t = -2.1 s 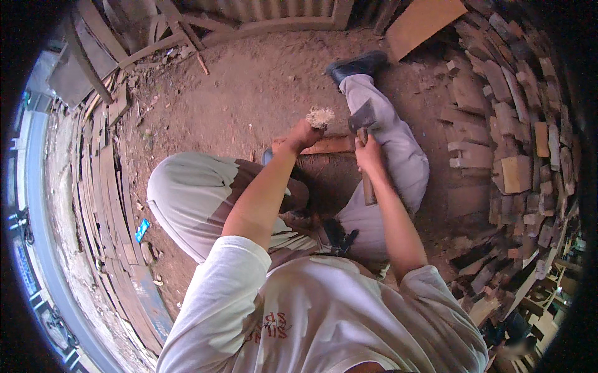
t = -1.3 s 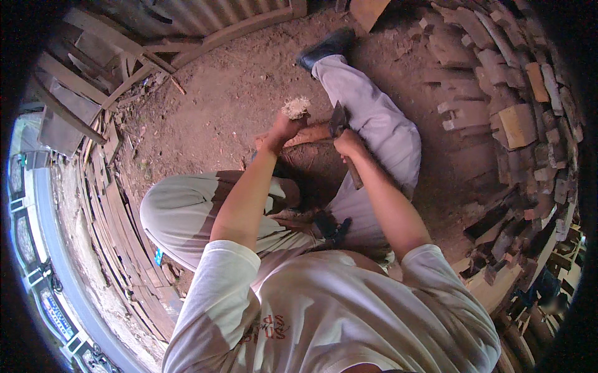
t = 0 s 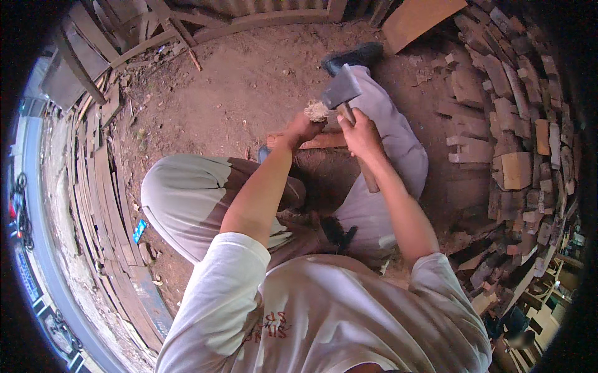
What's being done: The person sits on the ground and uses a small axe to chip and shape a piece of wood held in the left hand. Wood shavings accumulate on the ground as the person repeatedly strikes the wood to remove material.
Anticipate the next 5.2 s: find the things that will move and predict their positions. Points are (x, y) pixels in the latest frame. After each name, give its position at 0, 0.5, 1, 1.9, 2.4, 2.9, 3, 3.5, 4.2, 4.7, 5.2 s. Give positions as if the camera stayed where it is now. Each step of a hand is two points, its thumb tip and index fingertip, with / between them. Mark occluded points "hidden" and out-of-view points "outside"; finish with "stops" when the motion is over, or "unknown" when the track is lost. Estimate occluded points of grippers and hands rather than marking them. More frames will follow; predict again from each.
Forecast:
small axe with wooden handle: (348, 111) (341, 111) (334, 116) (363, 130) (350, 142) (351, 141) (349, 141) (350, 141) (366, 119) (358, 117) (351, 120)
chisel with frayed wooden handle: (312, 119) (307, 120) (310, 124) (318, 121) (318, 120) (315, 121) (316, 120) (317, 121) (321, 120) (326, 125) (323, 125)
left hand: (325, 123)/(326, 113) (325, 122)/(328, 112) (327, 124)/(330, 110) (329, 124)/(333, 114) (331, 122)/(331, 117) (330, 126)/(329, 121) (330, 124)/(329, 120) (332, 124)/(331, 121) (332, 128)/(335, 119) (339, 128)/(342, 118) (338, 126)/(340, 116)
right hand: (341, 114)/(350, 117) (336, 118)/(346, 121) (334, 119)/(345, 121) (353, 133)/(359, 135) (346, 149)/(346, 147) (348, 151)/(345, 156) (347, 152)/(351, 140) (347, 154)/(352, 135) (357, 123)/(364, 124) (356, 123)/(365, 118) (351, 126)/(360, 128)

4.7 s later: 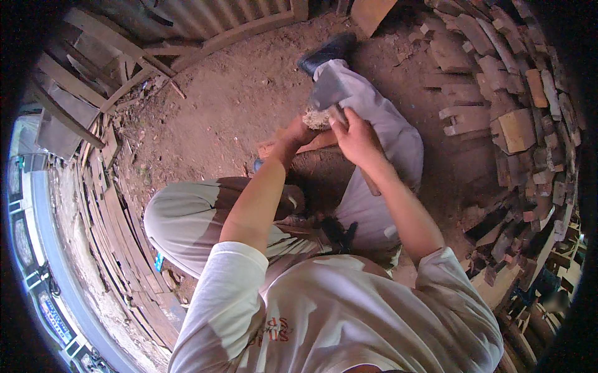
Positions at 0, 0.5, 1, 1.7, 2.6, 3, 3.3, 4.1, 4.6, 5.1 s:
small axe with wooden handle: (335, 111) (330, 116) (324, 119) (338, 137) (336, 140) (339, 138) (336, 137) (338, 137) (338, 138) (333, 127)
chisel with frayed wooden handle: (312, 125) (309, 126) (304, 126) (296, 107) (276, 120) (287, 117) (282, 119) (287, 119) stops
left hand: (326, 125)/(327, 115) (324, 124)/(325, 114) (323, 126)/(322, 117) (306, 102)/(303, 99) (283, 121)/(281, 109) (289, 128)/(290, 110) (284, 129)/(283, 112) (288, 130)/(283, 112) (287, 133)/(285, 114) (291, 128)/(290, 114)
right hand: (334, 118)/(344, 110) (331, 122)/(342, 121) (321, 127)/(330, 127) (329, 140)/(335, 141) (327, 142)/(332, 146) (330, 140)/(335, 144) (327, 140)/(332, 143) (330, 141)/(337, 140) (329, 141)/(336, 140) (331, 131)/(335, 133)

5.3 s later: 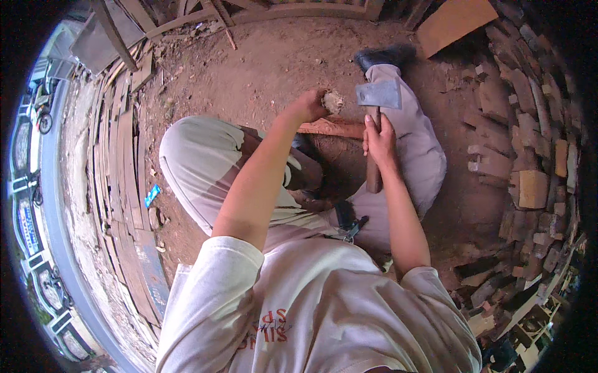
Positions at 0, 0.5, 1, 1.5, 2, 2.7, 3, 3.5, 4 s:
small axe with wooden handle: (375, 113) (352, 96) (367, 92) (394, 131) (399, 128) (409, 142) (398, 142) (389, 144) (421, 156)
chisel with frayed wooden handle: (331, 104) (336, 103) (334, 105) (352, 97) (366, 110) (365, 131) (360, 134) (337, 123) (383, 137)
left hand: (331, 110)/(334, 98) (330, 110)/(331, 101) (333, 113)/(335, 106) (353, 102)/(355, 91) (377, 115)/(383, 108) (384, 137)/(386, 129) (377, 142)/(379, 134) (359, 134)/(358, 128) (399, 149)/(401, 141)
right hand: (367, 116)/(369, 121) (349, 106)/(360, 102) (359, 100)/(370, 94) (388, 130)/(386, 137) (396, 130)/(392, 137) (401, 138)/(397, 143) (389, 142)/(386, 148) (386, 143)/(383, 148) (418, 158)/(413, 159)

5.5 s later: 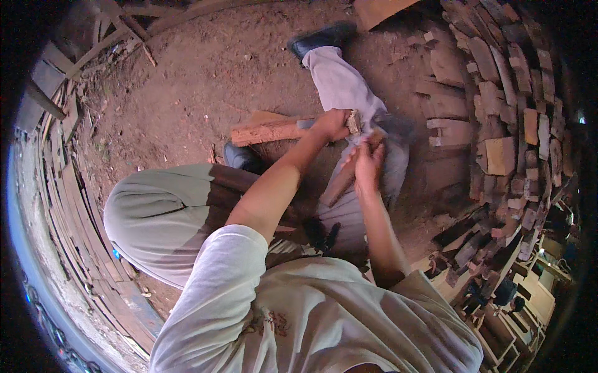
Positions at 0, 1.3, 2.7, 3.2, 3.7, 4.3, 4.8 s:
small axe with wooden handle: (376, 139) (353, 136) (334, 133) (306, 81) (291, 58) (355, 95) (347, 103)
chisel with frayed wooden handle: (333, 123) (320, 108) (288, 94) (280, 98) (280, 92) (291, 93) (290, 96)
left hand: (350, 129)/(349, 121) (327, 112)/(321, 100) (297, 99)/(292, 90) (289, 94)/(286, 91) (290, 94)/(286, 90) (300, 90)/(300, 83) (301, 99)/(299, 90)
right hand: (364, 139)/(363, 141) (346, 140)/(346, 143) (326, 139)/(326, 139) (301, 87)/(308, 85) (286, 72)/(295, 67) (347, 102)/(350, 102) (342, 114)/(345, 113)

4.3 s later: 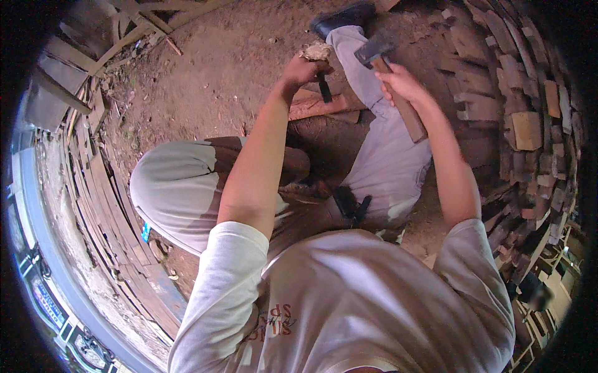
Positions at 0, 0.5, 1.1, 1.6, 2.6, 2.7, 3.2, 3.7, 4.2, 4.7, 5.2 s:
small axe with wooden handle: (381, 67) (374, 75) (373, 53) (366, 72) (359, 118) (362, 118) (371, 117) (386, 115) (384, 118) (378, 123) (374, 121)
chisel with frayed wooden handle: (319, 68) (318, 72) (332, 78) (331, 80) (333, 82) (342, 81) (323, 66) (338, 114) (343, 108) (337, 104) (332, 104)
left hand: (328, 65)/(327, 59) (329, 74)/(327, 67) (340, 84)/(343, 75) (340, 82)/(343, 74) (352, 85)/(350, 78) (354, 88)/(352, 79) (335, 71)/(327, 58) (352, 123)/(355, 106) (356, 116)/(357, 102) (356, 113)/(355, 100) (354, 110)/(348, 97)
right hand: (374, 74)/(377, 74) (370, 85)/(373, 85) (360, 66)/(367, 61) (359, 84)/(365, 79) (356, 131)/(355, 126) (357, 132)/(355, 126) (364, 122)/(361, 124) (384, 120)/(377, 116) (383, 122)/(376, 120) (370, 125)/(371, 128) (366, 126)/(368, 126)

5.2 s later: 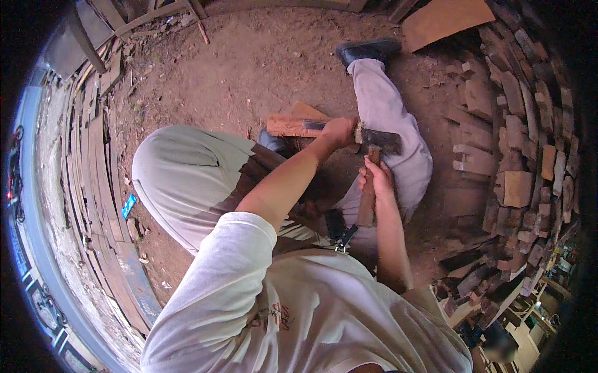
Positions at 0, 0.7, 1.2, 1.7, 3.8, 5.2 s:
small axe with wooden handle: (374, 154) (370, 149) (356, 146) (366, 153) (365, 72) (364, 148)
chisel with frayed wooden handle: (337, 130) (310, 96) (284, 94) (305, 92) stops
left hand: (356, 139)/(354, 126) (325, 108)/(322, 97) (306, 97)/(308, 88) (314, 95)/(311, 89) (318, 99)/(317, 94) (315, 94)/(311, 89)
right hand: (365, 157)/(367, 158) (363, 152)/(363, 152) (355, 154)/(355, 153) (358, 157)/(357, 156) (353, 85)/(360, 78) (358, 152)/(359, 151)

